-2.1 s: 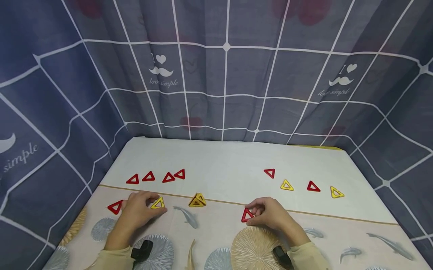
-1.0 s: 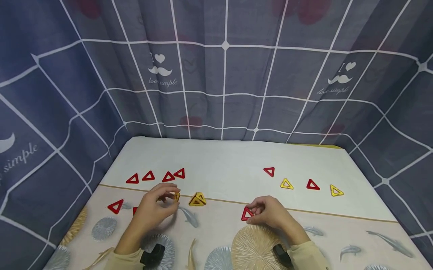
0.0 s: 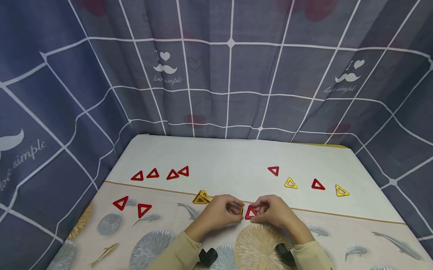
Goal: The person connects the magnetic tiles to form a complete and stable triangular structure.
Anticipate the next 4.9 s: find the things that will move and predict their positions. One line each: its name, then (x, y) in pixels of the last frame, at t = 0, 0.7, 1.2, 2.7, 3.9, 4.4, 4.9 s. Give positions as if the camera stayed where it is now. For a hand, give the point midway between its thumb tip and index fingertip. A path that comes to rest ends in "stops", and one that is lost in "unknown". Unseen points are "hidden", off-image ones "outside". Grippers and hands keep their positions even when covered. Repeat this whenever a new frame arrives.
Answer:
red triangular magnetic tile: (252, 213) (251, 213) (246, 219) stops
red triangular magnetic tile: (143, 209) (143, 209) (143, 209) hidden (144, 208) (161, 201) (212, 207)
left hand: (242, 215) (247, 212) (244, 212) (157, 201) (143, 210) (161, 205) (214, 212)

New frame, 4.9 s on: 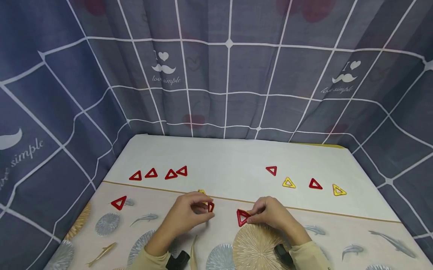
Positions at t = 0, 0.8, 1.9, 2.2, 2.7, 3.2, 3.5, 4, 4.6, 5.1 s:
red triangular magnetic tile: (242, 218) (243, 217) (236, 220) stops
red triangular magnetic tile: (210, 206) (238, 214) (235, 214) stops
red triangular magnetic tile: (119, 202) (119, 202) (119, 202) (119, 202) (119, 202) (119, 202) (119, 202) (119, 202) (155, 196) (193, 205)
left hand: (212, 211) (240, 220) (236, 215) (230, 212) (181, 196) (120, 198) (118, 200) (117, 202) (155, 199) (193, 210)
right hand: (247, 222) (247, 221) (242, 222) (239, 216) (240, 221) stops

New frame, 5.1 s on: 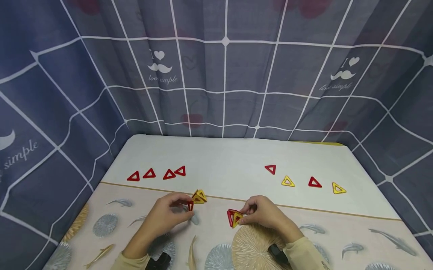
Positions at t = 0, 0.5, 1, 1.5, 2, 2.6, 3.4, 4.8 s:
red triangular magnetic tile: (232, 218) (232, 218) (232, 216) (232, 215) (231, 215) (231, 216) (220, 193) (193, 180)
yellow triangular magnetic tile: (237, 218) (237, 219) (236, 217) (237, 216) (237, 216) (237, 217) (226, 193) (198, 180)
red triangular magnetic tile: (191, 205) (219, 215) (229, 214) (230, 215) (230, 215) (229, 215) (218, 192) (191, 180)
left hand: (191, 210) (221, 219) (231, 220) (234, 219) (234, 218) (235, 218) (222, 197) (193, 182)

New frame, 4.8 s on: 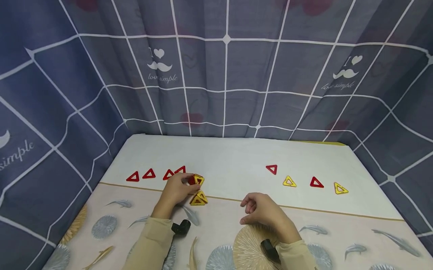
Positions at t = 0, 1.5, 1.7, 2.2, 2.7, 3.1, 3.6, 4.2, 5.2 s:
yellow triangular magnetic tile: (290, 181) (288, 182) (288, 182) (282, 183) (257, 195) (243, 201) stops
left hand: (194, 182) (194, 183) (194, 183) (194, 183) (194, 183) (194, 183) (192, 177) (237, 196) (243, 205)
right hand: (240, 216) (287, 185) (287, 186) (282, 188) (256, 198) (242, 205) (242, 208) (246, 205) (311, 183)

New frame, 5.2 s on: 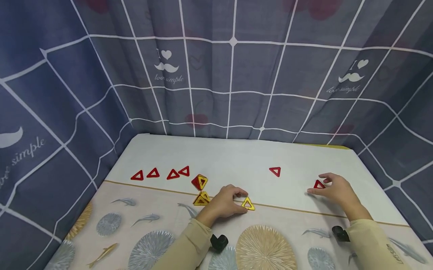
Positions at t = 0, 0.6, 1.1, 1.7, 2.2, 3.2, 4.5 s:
red triangular magnetic tile: (319, 185) (319, 184) (316, 184) (307, 184) (284, 190) (259, 201) (250, 203)
right hand: (315, 186) (321, 189) (316, 187) (305, 189) (282, 194) (252, 206) (253, 209)

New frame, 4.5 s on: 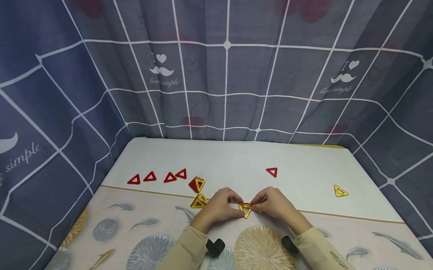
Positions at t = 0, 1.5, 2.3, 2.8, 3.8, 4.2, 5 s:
red triangular magnetic tile: (246, 204) (237, 204) stops
red triangular magnetic tile: (273, 172) (273, 172) (272, 171) (272, 171) (265, 180) (260, 190) (247, 205)
right hand: (250, 210) (270, 180) (270, 171) (271, 174) (263, 185) (258, 195) (247, 211)

